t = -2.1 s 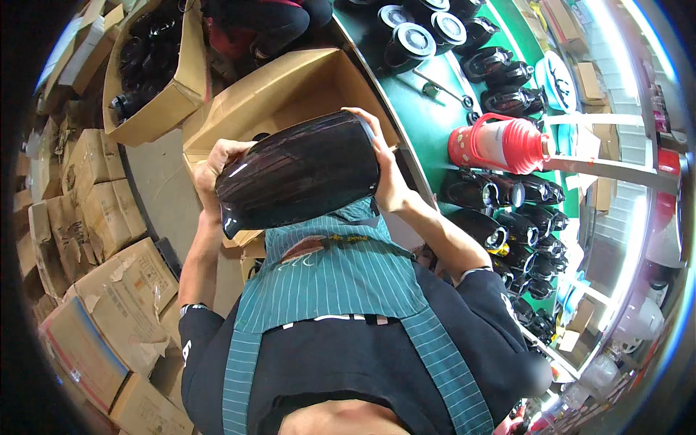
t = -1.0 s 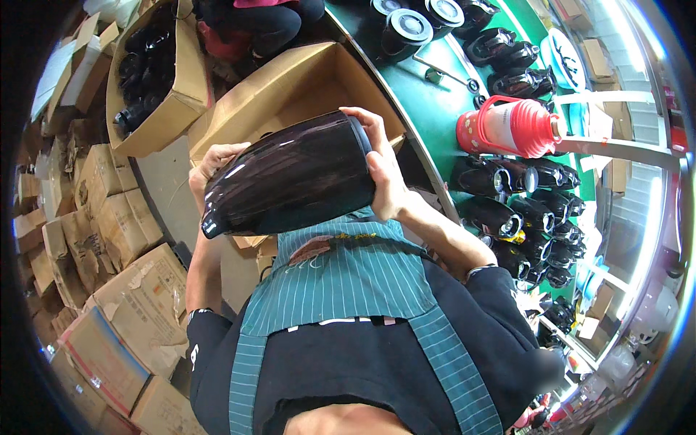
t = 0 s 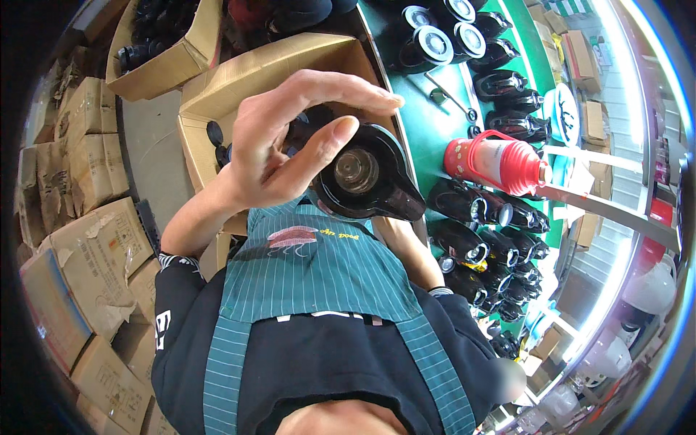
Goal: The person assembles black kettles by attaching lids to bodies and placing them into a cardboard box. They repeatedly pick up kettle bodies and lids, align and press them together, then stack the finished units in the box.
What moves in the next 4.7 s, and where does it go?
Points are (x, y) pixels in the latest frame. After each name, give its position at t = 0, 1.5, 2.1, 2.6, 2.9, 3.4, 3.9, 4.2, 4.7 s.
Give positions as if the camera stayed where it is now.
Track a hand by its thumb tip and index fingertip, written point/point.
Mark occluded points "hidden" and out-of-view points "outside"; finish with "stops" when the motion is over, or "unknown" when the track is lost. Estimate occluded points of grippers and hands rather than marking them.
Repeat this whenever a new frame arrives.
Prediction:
glossy black kettle: (362, 172) (314, 129) (326, 131) (377, 133) (497, 94) (475, 77) (483, 84) (482, 83) (473, 75)
small stack of black lids: hidden hidden hidden hidden hidden (293, 125) (295, 124) (265, 127) (368, 38)
left hand: (354, 129)/(375, 96) (237, 100)/(265, 100) (230, 108)/(240, 72) (331, 103)/(350, 118) (337, 128)/(339, 131) (310, 166)/(300, 160) (302, 144)/(278, 116) (280, 140)/(240, 132) (368, 66)/(341, 22)
right hand: (370, 142)/(349, 137) (349, 172)/(381, 92) (412, 146)/(402, 98) (388, 156)/(437, 111) (488, 93)/(529, 103) (472, 66)/(502, 75) (477, 75)/(507, 81) (473, 75)/(504, 80) (460, 74)/(497, 74)

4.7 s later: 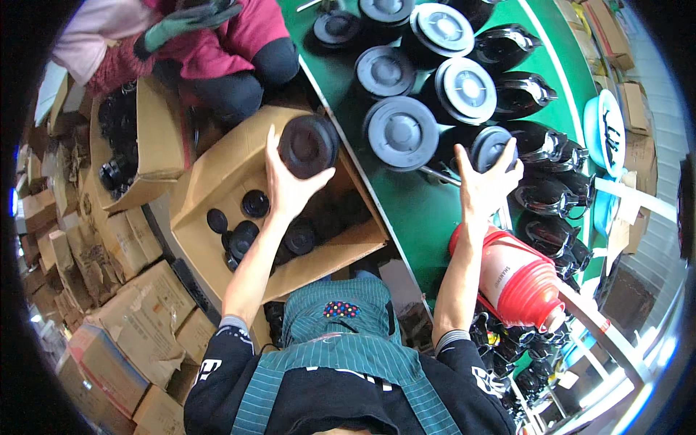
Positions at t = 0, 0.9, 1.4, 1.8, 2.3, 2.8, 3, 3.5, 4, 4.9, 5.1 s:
stack of black round lids: (355, 206) (355, 206) (355, 206) (355, 206) (367, 203) (366, 205) (364, 207) (352, 212) (338, 231) stops
stack of black round lids: (300, 238) (300, 238) (300, 238) (300, 238) (303, 237) (305, 239) (304, 240) (303, 241) (305, 242) (315, 243) (311, 245)
left hand: (326, 171)/(270, 127) (292, 171)/(286, 157) (278, 259)/(274, 255) (292, 253)/(288, 246) (307, 244)/(293, 229) (307, 241)/(302, 236) (308, 240)/(304, 235) (300, 228)/(300, 229) (303, 227)/(302, 229) (306, 241)/(302, 222) (302, 245)/(301, 229)
right hand: (459, 150)/(517, 139) (487, 169)/(529, 166) (326, 234)/(331, 215) (348, 217)/(350, 203) (370, 212)/(359, 187) (365, 213)/(363, 192) (361, 214)/(362, 198) (353, 213)/(346, 189) (339, 228)/(340, 203) (337, 232)/(330, 201) (338, 232)/(330, 202)

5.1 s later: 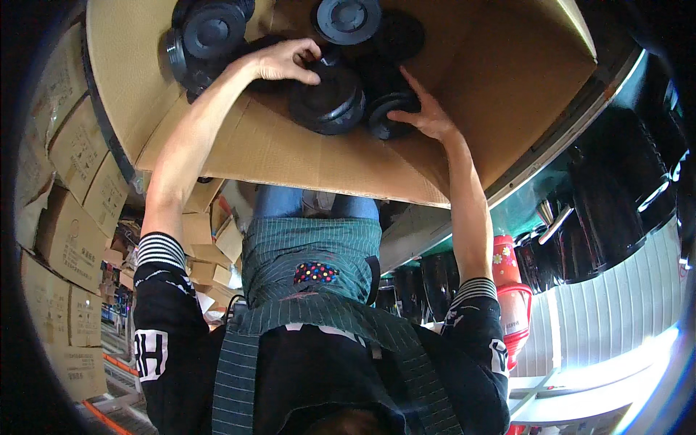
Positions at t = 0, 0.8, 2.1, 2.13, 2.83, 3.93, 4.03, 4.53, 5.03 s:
stack of black round lids: (327, 98) (323, 102) (368, 111) (368, 112) (372, 113) (388, 132) stops
left hand: (315, 88)/(324, 60) (322, 94)/(323, 70) (371, 135)/(345, 75) (371, 135)/(343, 76) (302, 93)/(327, 63) (367, 157)/(382, 97) (378, 154)/(380, 90) (373, 138)/(353, 80) (287, 67)/(288, 94)
right hand: (387, 118)/(403, 67) (388, 117)/(398, 68) (415, 80)/(394, 76) (415, 78)/(392, 79) (424, 88)/(416, 88) (432, 97)/(408, 88) (434, 100)/(406, 91) (452, 116)/(419, 103) (461, 132)/(439, 116)

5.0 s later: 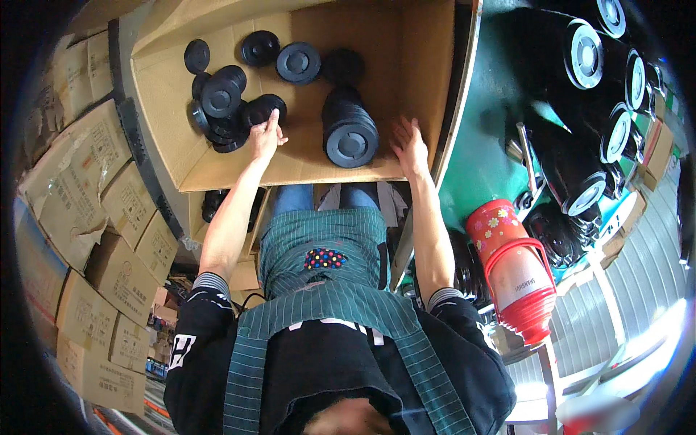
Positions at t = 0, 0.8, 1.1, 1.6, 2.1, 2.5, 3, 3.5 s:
stack of black round lids: (298, 63) (301, 67) (298, 69) (298, 71) (299, 74) (267, 86) (464, 187) (495, 170)
left hand: (275, 112)/(282, 132) (296, 68)/(285, 78) (296, 70)/(291, 73) (272, 62)/(294, 64) (281, 66)/(300, 62) (236, 68)/(266, 63) (470, 114)/(467, 139) (486, 111)/(490, 131)
right hand: (415, 120)/(402, 117) (344, 79)/(366, 65) (351, 71)/(370, 60) (305, 68)/(312, 53) (296, 62)/(308, 55) (263, 92)/(293, 47) (474, 204)/(480, 178) (511, 180)/(494, 152)

